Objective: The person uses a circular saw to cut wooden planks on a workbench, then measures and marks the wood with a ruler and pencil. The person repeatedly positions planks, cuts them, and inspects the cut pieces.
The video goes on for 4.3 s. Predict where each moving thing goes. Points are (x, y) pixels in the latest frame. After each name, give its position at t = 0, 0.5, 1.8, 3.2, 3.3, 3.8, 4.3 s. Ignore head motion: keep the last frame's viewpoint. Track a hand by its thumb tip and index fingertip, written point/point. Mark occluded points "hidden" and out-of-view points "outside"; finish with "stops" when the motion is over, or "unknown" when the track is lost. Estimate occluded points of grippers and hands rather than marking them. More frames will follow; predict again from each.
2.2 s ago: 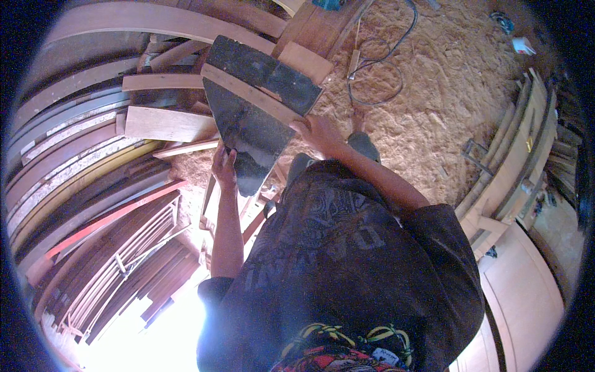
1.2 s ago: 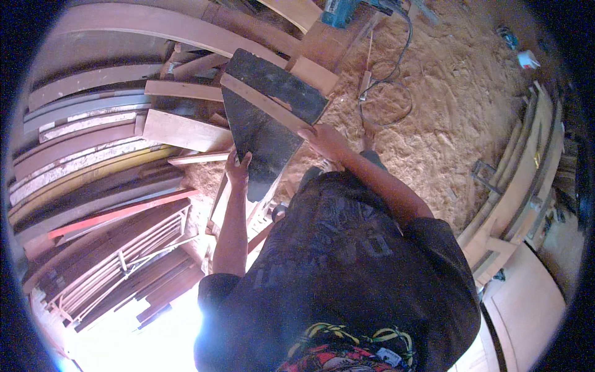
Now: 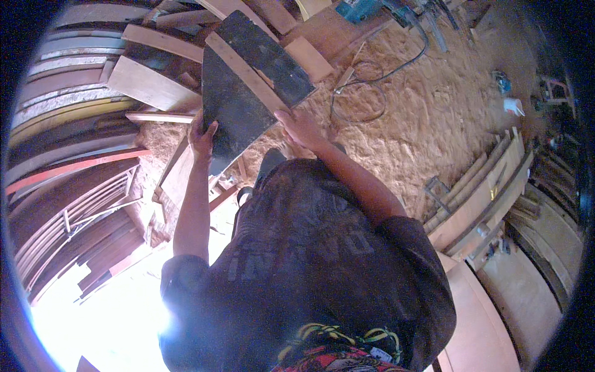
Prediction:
black triangular board with wooden strip: (246, 86) (243, 90) (225, 99) (192, 120) (190, 118) (206, 105) (278, 94)
left hand: (215, 122)/(207, 108) (212, 123)/(204, 112) (197, 133)/(210, 137) (192, 125)/(210, 107) (196, 127)/(214, 108) (198, 136)/(208, 124) (219, 118)/(216, 113)
right hand: (276, 117)/(283, 127) (272, 119)/(277, 118) (274, 139)/(280, 137) (226, 213)/(231, 180) (222, 216)/(227, 184) (244, 189)/(251, 170) (309, 138)/(309, 144)

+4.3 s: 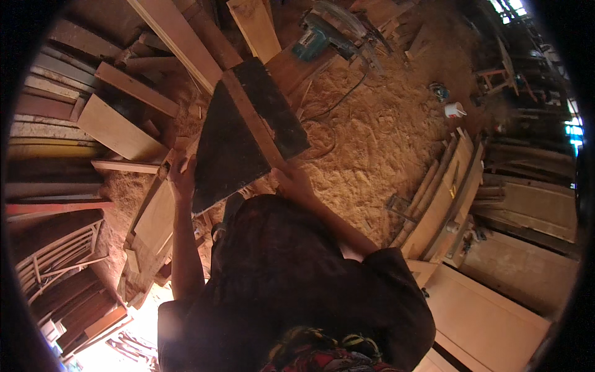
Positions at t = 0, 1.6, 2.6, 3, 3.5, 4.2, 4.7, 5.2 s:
black triangular board with wooden strip: (244, 132) (216, 165) (222, 162) (226, 165) (225, 166) (227, 162) (217, 153) (214, 154)
hammer with green handle: hidden hidden (275, 88) (244, 123) (220, 117) (243, 111) (243, 82) (245, 134)
left hand: (191, 157)/(186, 154) (242, 190)/(253, 193) (247, 183)/(256, 189) (247, 178)/(258, 186) (246, 179)/(260, 186) (249, 175)/(263, 186) (242, 160)/(253, 165) (238, 160)/(250, 165)
right hand: (275, 170)/(274, 176) (364, 41)/(374, 38) (302, 102)/(303, 99) (269, 130)/(273, 125) (249, 126)/(254, 118) (262, 120)/(270, 112) (261, 118)/(264, 114) (270, 136)/(277, 127)

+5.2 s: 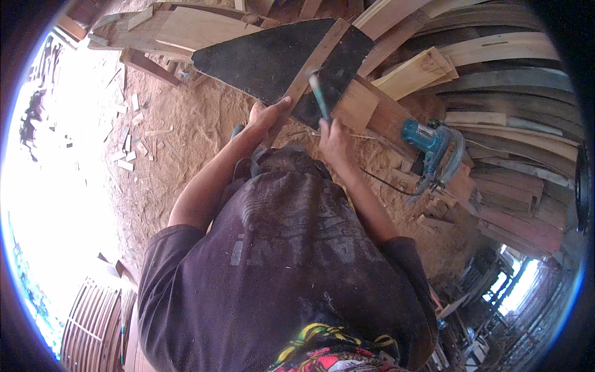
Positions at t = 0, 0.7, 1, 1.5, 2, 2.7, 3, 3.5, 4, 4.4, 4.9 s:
black triangular board with wooden strip: (286, 67) (279, 49) (264, 44) (262, 53) (279, 60) (277, 47) (273, 44) (285, 60) (298, 68) (297, 63) (301, 60)
hammer with green handle: (319, 95) (401, 131) (380, 123) (370, 118) (371, 123) (369, 124) (363, 123) (395, 122) (475, 195) (443, 207) hidden
left hand: (288, 94)/(283, 108) (248, 86)/(261, 102) (240, 85)/(256, 98) (245, 92)/(257, 96) (263, 87)/(269, 78) (277, 44)/(276, 46) (268, 44)/(271, 41) (311, 79)/(305, 66) (268, 90)/(278, 100) (273, 91)/(280, 96) (275, 90)/(281, 95)
right hand: (324, 121)/(334, 124) (380, 139)/(372, 146) (358, 138)/(352, 141) (346, 141)/(347, 140) (345, 142)/(343, 146) (341, 143)/(344, 145) (337, 139)/(336, 144) (374, 135)/(362, 138) (453, 188)/(454, 186) (429, 201)/(425, 201) (423, 187)/(424, 187)

